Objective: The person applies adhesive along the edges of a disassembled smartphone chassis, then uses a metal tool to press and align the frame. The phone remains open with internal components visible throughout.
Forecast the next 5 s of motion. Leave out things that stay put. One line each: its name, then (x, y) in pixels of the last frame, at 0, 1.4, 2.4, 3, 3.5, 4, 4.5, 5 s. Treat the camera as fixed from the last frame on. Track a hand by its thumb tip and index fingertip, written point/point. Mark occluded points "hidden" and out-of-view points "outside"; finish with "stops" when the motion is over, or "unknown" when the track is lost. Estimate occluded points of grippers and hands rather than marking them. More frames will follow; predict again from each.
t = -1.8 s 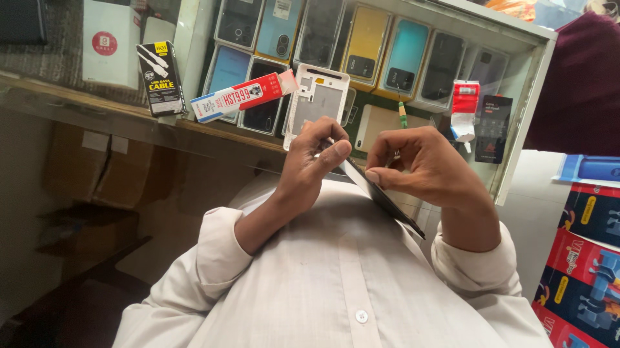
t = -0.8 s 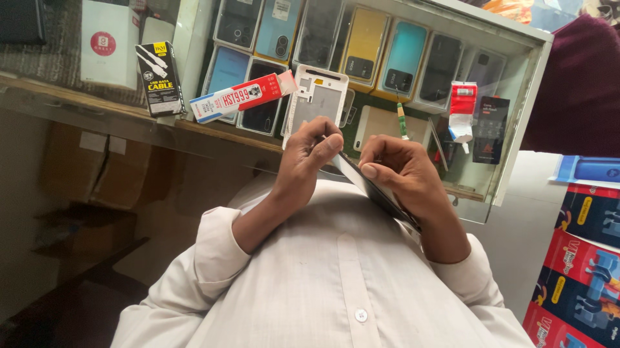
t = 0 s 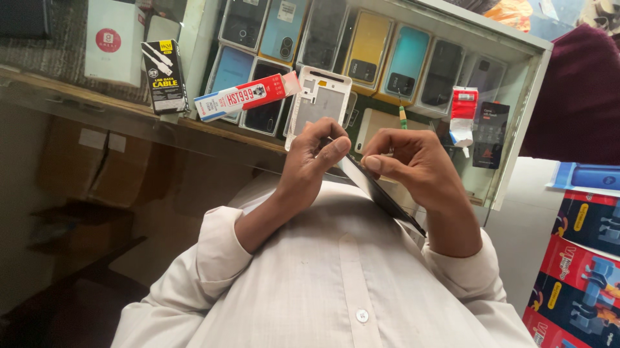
opened black phone chassis: (376, 190) (373, 190) (318, 182) (223, 205) (81, 262) outside outside outside
left hand: (346, 141)/(343, 147) (347, 144)/(343, 150) (237, 166)/(255, 109) (189, 216)/(199, 195) (49, 273)/(54, 254) outside outside outside
right hand: (369, 164)/(367, 165) (354, 161)/(366, 165) (337, 175)/(318, 153) (240, 203)/(231, 177) (87, 245)/(77, 217) outside unknown

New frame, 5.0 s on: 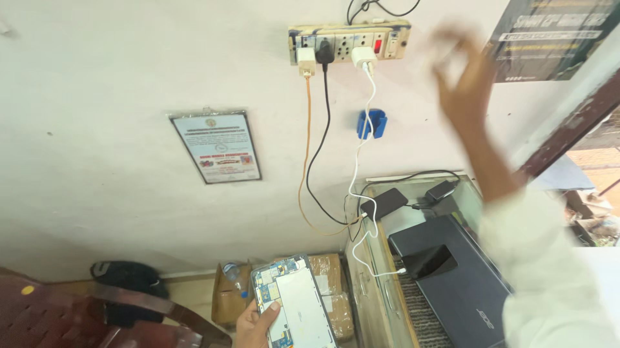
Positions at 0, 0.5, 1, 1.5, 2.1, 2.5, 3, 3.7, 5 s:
opened black phone chassis: (294, 311) (296, 307) (284, 300) (290, 337) outside outside outside outside hidden
left hand: (278, 301)/(279, 288) (282, 291)/(284, 281) (266, 290)/(267, 279) (271, 323)/(276, 311) outside outside outside outside outside
right hand: (425, 63)/(455, 23) (398, 304)/(369, 274) unknown

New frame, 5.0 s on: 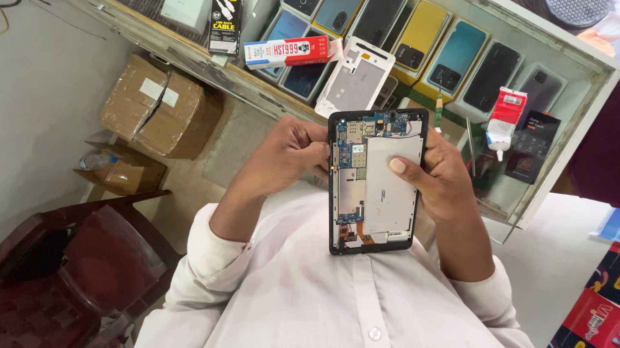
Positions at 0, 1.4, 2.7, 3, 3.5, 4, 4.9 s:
opened black phone chassis: (376, 181) (394, 189) (343, 159) (353, 163) (358, 164) (365, 167) (383, 161)
left hand: (328, 150)/(346, 156) (350, 169)/(369, 166) (322, 154)/(325, 154) (336, 168)/(331, 161) (343, 168)/(339, 160) (355, 169)/(350, 162) (364, 165)/(375, 162)
right hand: (394, 163)/(389, 138) (414, 170)/(411, 144) (392, 178)/(378, 174) (387, 181)/(381, 175) (396, 179)/(387, 173) (391, 175)/(400, 159) (369, 210)/(413, 153)

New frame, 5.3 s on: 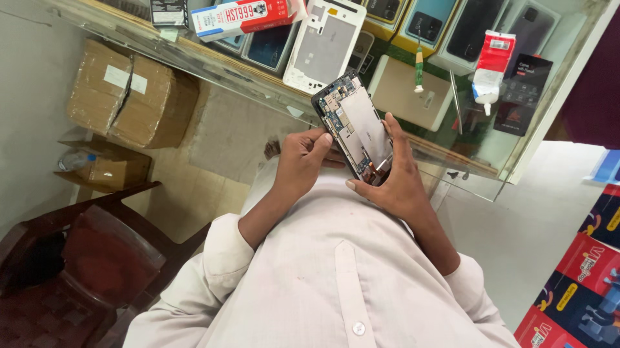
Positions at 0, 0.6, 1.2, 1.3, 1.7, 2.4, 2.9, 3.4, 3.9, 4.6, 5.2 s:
opened black phone chassis: (356, 130) (363, 119) (342, 130) (338, 131) (332, 141) (340, 152) (344, 155) (345, 153) (345, 152) (340, 155) (348, 156)
metal tweezers: (456, 101) (456, 101) (456, 101) (456, 101) (454, 98) (472, 106) (426, 143) (427, 143) (424, 140) (414, 141) (427, 153)
left hand: (328, 134)/(344, 141) (335, 127)/(349, 130) (345, 137)/(332, 86) (340, 132)/(330, 88) (334, 134)/(317, 93) (343, 146)/(328, 90) (358, 161)/(322, 88) (365, 162)/(326, 86) (365, 161)/(326, 86) (359, 160)/(322, 88) (365, 167)/(328, 88)
right hand: (350, 184)/(392, 114) (351, 181)/(406, 110) (348, 186)/(368, 113) (356, 169)/(367, 111) (443, 100)/(459, 90) (457, 108)/(463, 95) (409, 135)/(419, 129) (405, 136)/(418, 128) (401, 135)/(416, 129) (395, 137)/(410, 132) (406, 146)/(420, 141)

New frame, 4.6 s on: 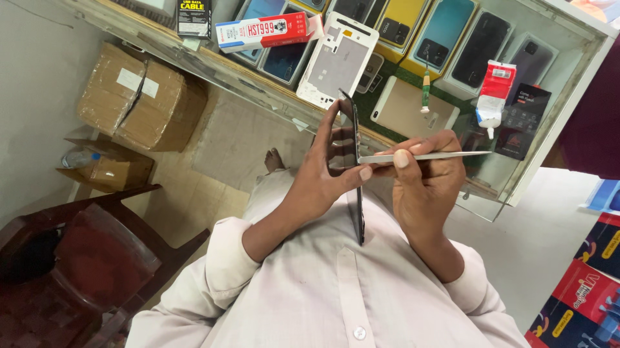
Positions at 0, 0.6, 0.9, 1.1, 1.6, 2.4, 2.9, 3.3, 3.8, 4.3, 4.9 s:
opened black phone chassis: (351, 166) (358, 168) (360, 167) (360, 167) (356, 169) (358, 174) (353, 175) (353, 176) (348, 176) (350, 180) (347, 181)
metal tweezers: (424, 157) (436, 169) (440, 172) (439, 173) (484, 166) (433, 172) (437, 199) (439, 198) (419, 179) (415, 181) (412, 168)
left hand: (369, 172)/(336, 102) (375, 179)/(342, 103) (376, 182)/(342, 102) (376, 183)/(342, 101) (370, 184)/(338, 104) (371, 201)/(343, 106) (370, 201)/(336, 109) (367, 201)/(334, 109) (363, 200)/(331, 108) (364, 204)/(336, 112) (341, 191)/(370, 140)
right hand: (405, 153)/(419, 148) (414, 162)/(428, 157) (420, 165)/(433, 162) (419, 164)/(432, 162) (493, 163)/(489, 160) (430, 167)/(430, 157) (423, 190)/(433, 179) (425, 189)/(434, 177) (409, 173)/(412, 164) (407, 173)/(410, 166) (413, 168)/(411, 158)

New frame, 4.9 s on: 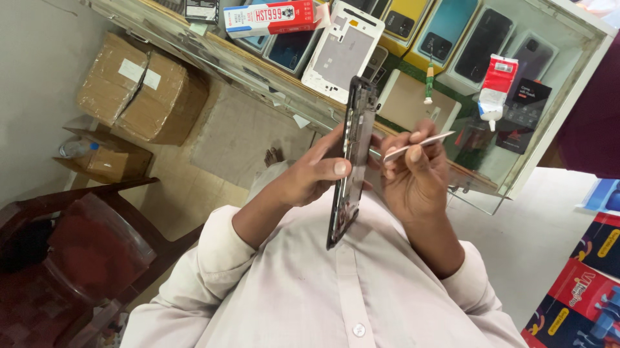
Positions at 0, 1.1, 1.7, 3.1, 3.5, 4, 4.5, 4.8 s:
opened black phone chassis: (352, 161) (289, 167) (221, 129) (224, 78) (239, 78) (261, 84) (274, 93) (283, 96)
metal tweezers: (418, 146) (359, 79) (306, 25) (304, 86) (325, 86) (345, 79) (360, 82) (368, 87)
left hand: (347, 168)/(375, 123) (298, 150)/(336, 154) (214, 117)/(272, 108) (248, 103)/(201, 9) (265, 102)/(213, 6) (282, 104)/(236, 11) (300, 102)/(254, 13) (307, 103)/(267, 16)
right hand: (418, 150)/(416, 140) (316, 113)/(322, 119) (292, 46)/(289, 61) (287, 70)/(297, 72) (305, 69)/(317, 72) (324, 65)/(334, 68) (338, 67)/(346, 70) (345, 72)/(353, 77)

